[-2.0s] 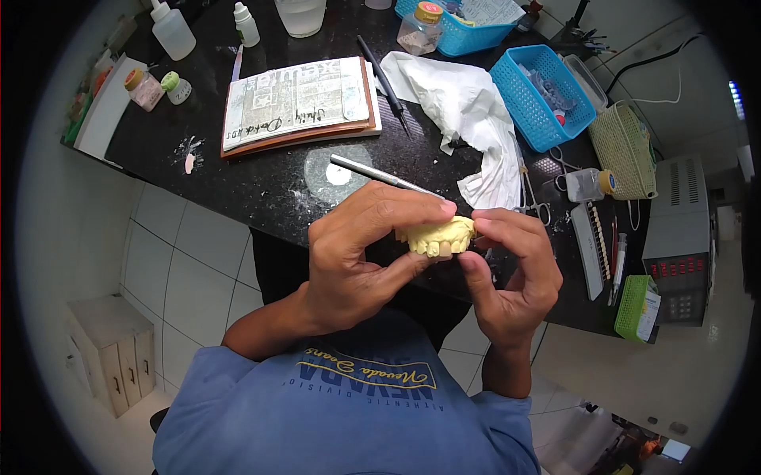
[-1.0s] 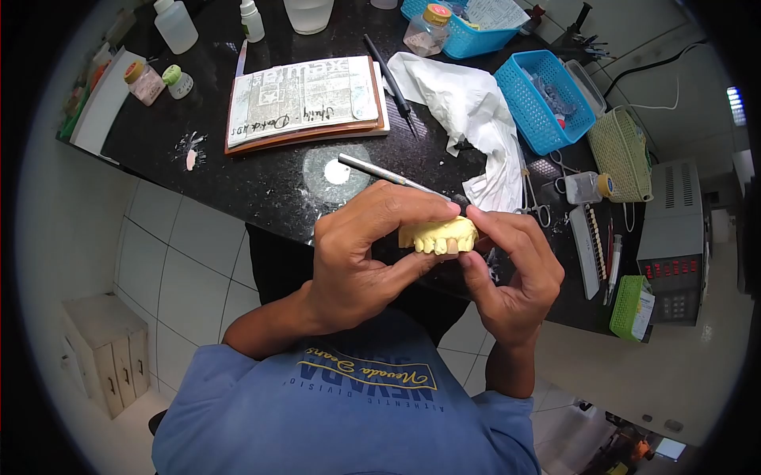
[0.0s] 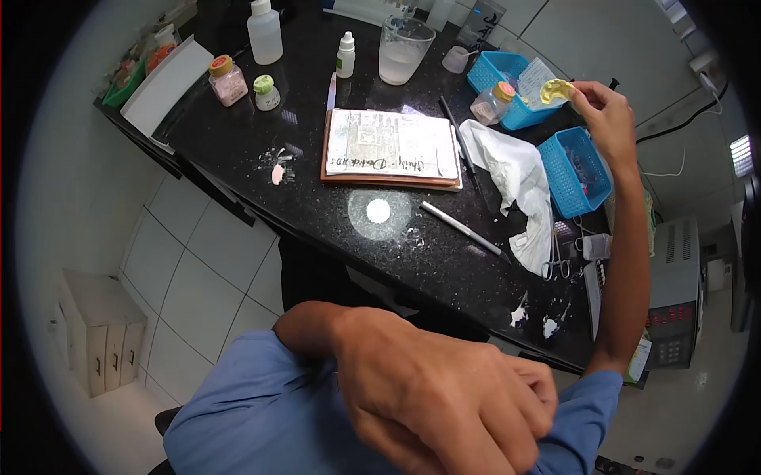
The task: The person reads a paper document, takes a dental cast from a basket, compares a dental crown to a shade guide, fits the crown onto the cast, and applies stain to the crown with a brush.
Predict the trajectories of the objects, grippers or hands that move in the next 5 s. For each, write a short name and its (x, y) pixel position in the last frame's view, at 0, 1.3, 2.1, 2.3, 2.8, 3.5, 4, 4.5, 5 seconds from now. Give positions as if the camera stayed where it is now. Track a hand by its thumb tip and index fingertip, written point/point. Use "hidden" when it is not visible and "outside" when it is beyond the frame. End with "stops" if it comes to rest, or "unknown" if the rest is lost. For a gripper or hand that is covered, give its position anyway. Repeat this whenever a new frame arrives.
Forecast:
yellow dental cast: (555, 89) (521, 91) stops
left hand: outside/(420, 450) (510, 379)/(494, 391) outside outside unknown
right hand: (570, 91)/(570, 88) (486, 388)/(482, 391) (427, 349)/(457, 325) (427, 346)/(458, 325) (593, 377)/(588, 372) (614, 241)/(622, 227) (585, 215)/(596, 207) (640, 244)/(654, 247) (653, 248)/(669, 256)

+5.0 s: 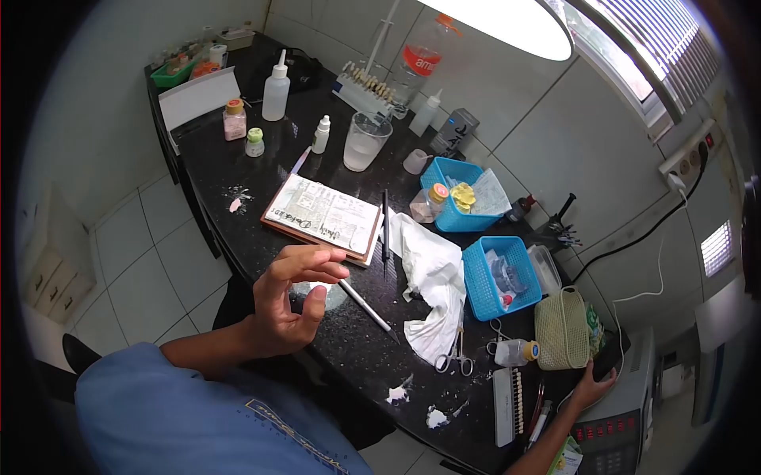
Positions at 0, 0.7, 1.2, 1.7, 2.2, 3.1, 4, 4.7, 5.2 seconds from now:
brown notebook with handwritten paper: (323, 217) (323, 217) (323, 217) (323, 217) (323, 217) (323, 217) (323, 217) (323, 217) (338, 225)
black smartphone: (610, 354) (601, 367) (599, 365) (598, 365) hidden hidden hidden hidden hidden
left hand: (323, 287)/(321, 252) (333, 291)/(354, 282) (339, 295)/(360, 292) (339, 298)/(357, 299) (340, 300)/(359, 299) (339, 302)/(348, 291) (210, 271)/(208, 257) (298, 244)/(337, 190) (309, 250)/(354, 195)
right hand: (593, 361)/(613, 368) (600, 361)/(599, 365) (602, 371)/(597, 362) (603, 374)/(602, 371) (600, 366)/(590, 366) (566, 364)/(567, 367) (378, 287)/(385, 239) (476, 190)/(474, 184) (467, 188)/(469, 184)

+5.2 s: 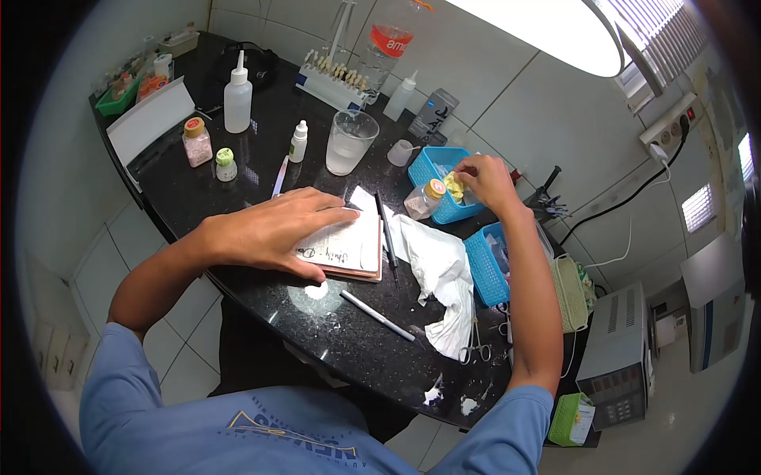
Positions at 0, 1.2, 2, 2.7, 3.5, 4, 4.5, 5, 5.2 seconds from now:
brown notebook with handwritten paper: (339, 243) (431, 184) (402, 96) (359, 111) (334, 103) stops
metal locking forceps: (474, 341) (474, 341) (474, 341) (474, 341) (474, 341) (474, 341) (474, 341) (488, 327) (496, 324)
left hand: (319, 282)/(354, 212) (412, 218)/(425, 151) (393, 116)/(406, 81) (326, 127)/(387, 92) (313, 118)/(323, 96) (426, 386)/(435, 374) (419, 345)/(427, 336) (409, 334)/(420, 330) (407, 333)/(422, 328)
right hand: (459, 176)/(459, 171) (466, 178)/(468, 180) (482, 176)/(485, 175) (554, 282)/(550, 275) (503, 397)/(501, 387) (436, 377)/(443, 373) (476, 356)/(489, 335) (484, 349)/(493, 328) (486, 351)/(496, 334)

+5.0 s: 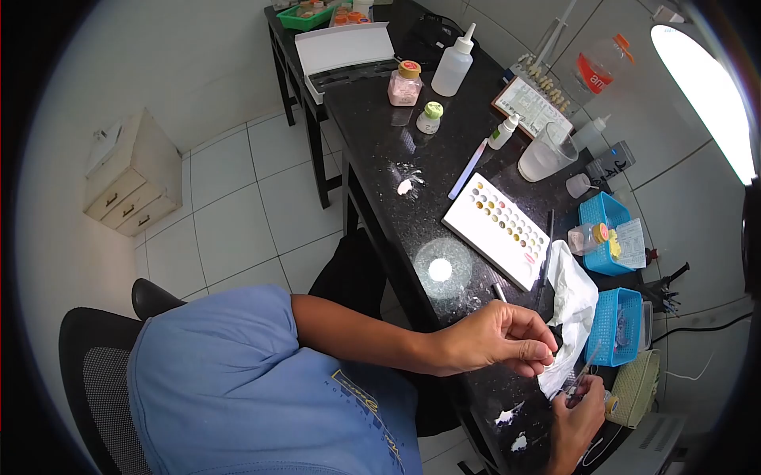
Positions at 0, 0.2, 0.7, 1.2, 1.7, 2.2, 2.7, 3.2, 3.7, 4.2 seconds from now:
small dental crown: hidden hidden (552, 349) (531, 339) (504, 327) (453, 305) (451, 312) (453, 311) stops
metal locking forceps: (580, 380) (591, 379) (531, 402) (526, 402) (468, 382) (420, 355) (422, 354) (420, 351) (420, 350) (424, 357)
black fine-tipped brush: (547, 251) (547, 251) (547, 251) (547, 251) (547, 251) (547, 251) (592, 292) (582, 288) (515, 357) (479, 353)
left hand: (546, 349)/(551, 350) (545, 347)/(552, 350) (546, 347)/(555, 343) (540, 357)/(553, 349) (487, 356)/(499, 361) (445, 322)/(457, 332) (439, 332)/(451, 341) (439, 329)/(452, 340) (442, 327)/(456, 337) (445, 332)/(457, 341)
right hand: (565, 399)/(583, 383) (570, 400)/(585, 389) (496, 429)/(532, 400) (492, 425)/(524, 399) (496, 419)/(508, 389) (549, 269)/(558, 252) (574, 281)/(572, 282) (567, 277)/(564, 279) (530, 370)/(534, 362) (485, 360)/(498, 354)

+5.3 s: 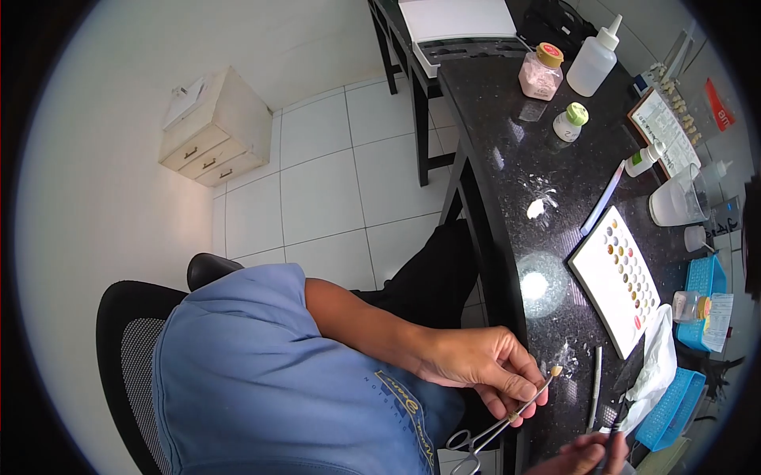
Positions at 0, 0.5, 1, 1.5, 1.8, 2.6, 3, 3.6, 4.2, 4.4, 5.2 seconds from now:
black fine-tipped brush: (614, 435) (668, 405) (661, 382) (652, 396) (568, 419) (562, 417) (562, 419) (578, 423) (562, 421) stops
right hand: (606, 451)/(621, 431) (662, 384)/(664, 377) (654, 369)/(654, 365) (654, 418)/(661, 409) (564, 448)/(581, 434) (558, 435)/(574, 426) (557, 436)/(574, 429) (564, 443)/(586, 431) (554, 440)/(572, 429) stops

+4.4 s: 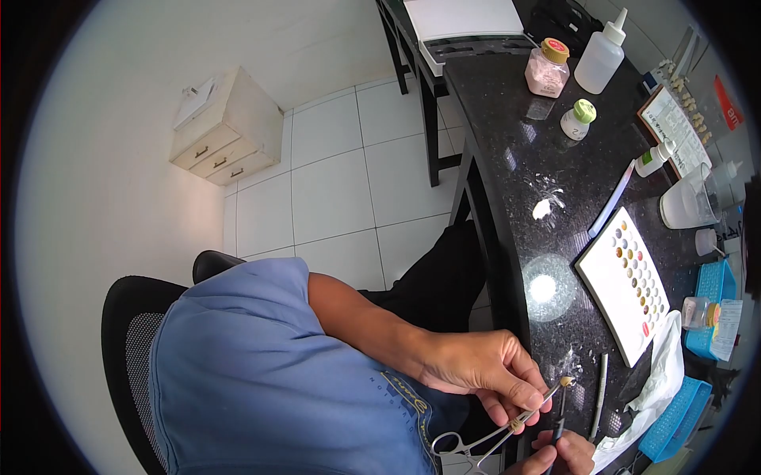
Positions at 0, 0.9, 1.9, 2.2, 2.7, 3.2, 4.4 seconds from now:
small dental crown: (566, 381) hidden (561, 380) (560, 380) (555, 381) (530, 377) (543, 353)
metal locking forceps: (507, 427) hidden (507, 428) (507, 429) (506, 428) (501, 425) (476, 405)
black fine-tipped brush: (558, 431) (557, 431) (555, 433) (556, 433) (592, 444) (666, 404) (556, 405)
right hand: (553, 450)/(571, 441) (551, 449)/(571, 440) (549, 450)/(569, 439) (551, 448)/(571, 439) (585, 459)/(608, 436) (660, 380)/(661, 374) (561, 417)/(578, 403)

